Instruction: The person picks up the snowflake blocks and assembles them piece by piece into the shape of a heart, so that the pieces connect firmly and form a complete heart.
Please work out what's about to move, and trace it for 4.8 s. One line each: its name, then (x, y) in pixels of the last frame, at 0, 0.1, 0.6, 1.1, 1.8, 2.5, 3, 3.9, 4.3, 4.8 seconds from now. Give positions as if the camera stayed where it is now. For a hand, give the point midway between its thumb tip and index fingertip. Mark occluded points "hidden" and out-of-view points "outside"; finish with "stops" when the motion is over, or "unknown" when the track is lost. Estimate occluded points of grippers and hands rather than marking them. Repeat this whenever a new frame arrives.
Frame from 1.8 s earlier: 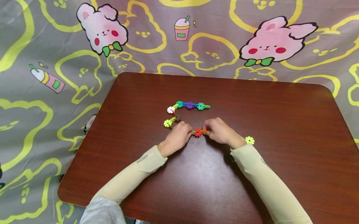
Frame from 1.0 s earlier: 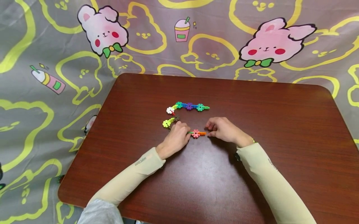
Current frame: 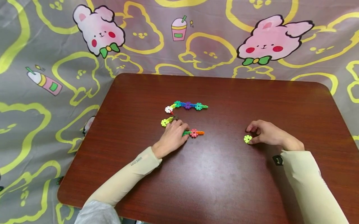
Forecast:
yellow snowflake block: (248, 139) (248, 139) (247, 139) (242, 136) (210, 133) (206, 133) stops
right hand: (248, 139) (247, 139) (247, 141) (242, 137) (212, 134) (208, 132) stops

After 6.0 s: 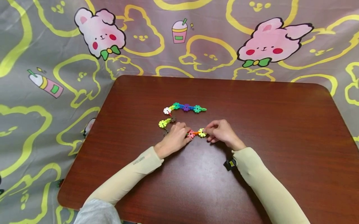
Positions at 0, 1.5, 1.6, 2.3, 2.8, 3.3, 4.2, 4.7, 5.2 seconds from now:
multicolored snowflake block chain: (173, 120) (178, 115) (181, 114) (196, 114) stops
yellow snowflake block: (202, 133) (200, 138) (200, 139) (198, 144) (192, 146) (190, 145) stops
left hand: (191, 136) (178, 131) (179, 129) (187, 123) (184, 124) (189, 136) (190, 142) stops
right hand: (204, 130) (204, 119) (206, 120) (214, 137) (212, 139) (207, 140) (200, 141) (198, 140) (197, 139)

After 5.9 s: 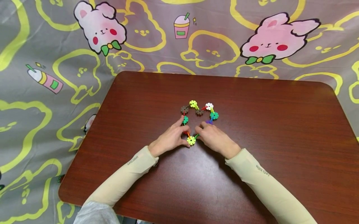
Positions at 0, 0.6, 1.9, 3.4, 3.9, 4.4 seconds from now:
multicolored snowflake block chain: (199, 112) (200, 113) (203, 112) (212, 109) stops
yellow snowflake block: (191, 141) (191, 141) (193, 139) (208, 136) stops
left hand: (189, 141) (190, 141) (191, 139) (206, 137) stops
right hand: (197, 137) (198, 137) (200, 135) (215, 132) (218, 130) (217, 133)

